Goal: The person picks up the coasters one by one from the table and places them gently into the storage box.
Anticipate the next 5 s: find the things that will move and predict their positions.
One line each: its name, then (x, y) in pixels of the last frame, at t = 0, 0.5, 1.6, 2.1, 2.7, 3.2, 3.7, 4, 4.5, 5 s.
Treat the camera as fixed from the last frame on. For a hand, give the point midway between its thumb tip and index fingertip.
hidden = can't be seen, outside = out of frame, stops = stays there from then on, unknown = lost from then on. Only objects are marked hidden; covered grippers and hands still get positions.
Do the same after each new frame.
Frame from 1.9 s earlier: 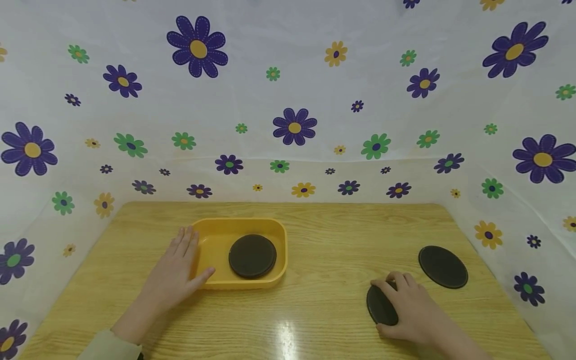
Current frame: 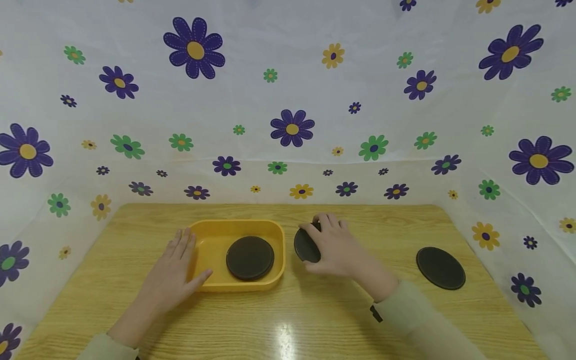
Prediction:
round black coaster: (311, 244) (282, 243) (247, 255) stops
right hand: (303, 242) (274, 244) (240, 252) (241, 256) (244, 252) (265, 240) (302, 233) (322, 233) (354, 237) (379, 243)

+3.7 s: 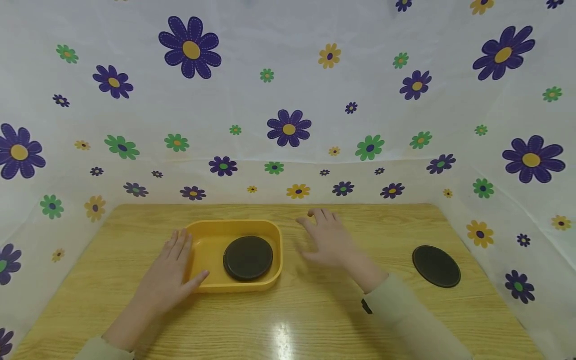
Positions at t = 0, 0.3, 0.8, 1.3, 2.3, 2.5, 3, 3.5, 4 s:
right hand: (299, 233) (319, 233) (351, 237) (376, 243) (412, 253) (416, 255) stops

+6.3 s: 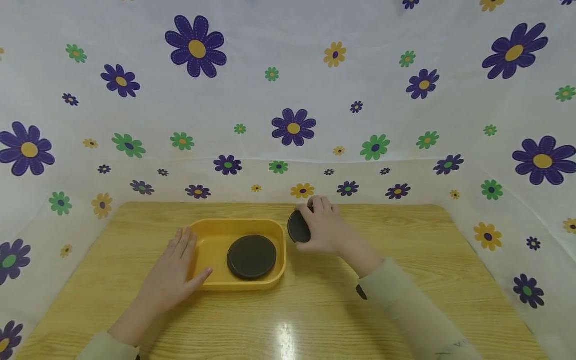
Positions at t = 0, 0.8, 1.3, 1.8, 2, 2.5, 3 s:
round black coaster: (304, 225) (265, 238) (254, 249) (251, 254) stops
right hand: (298, 224) (259, 238) (247, 248) (243, 254) (243, 255) (242, 255) (249, 247)

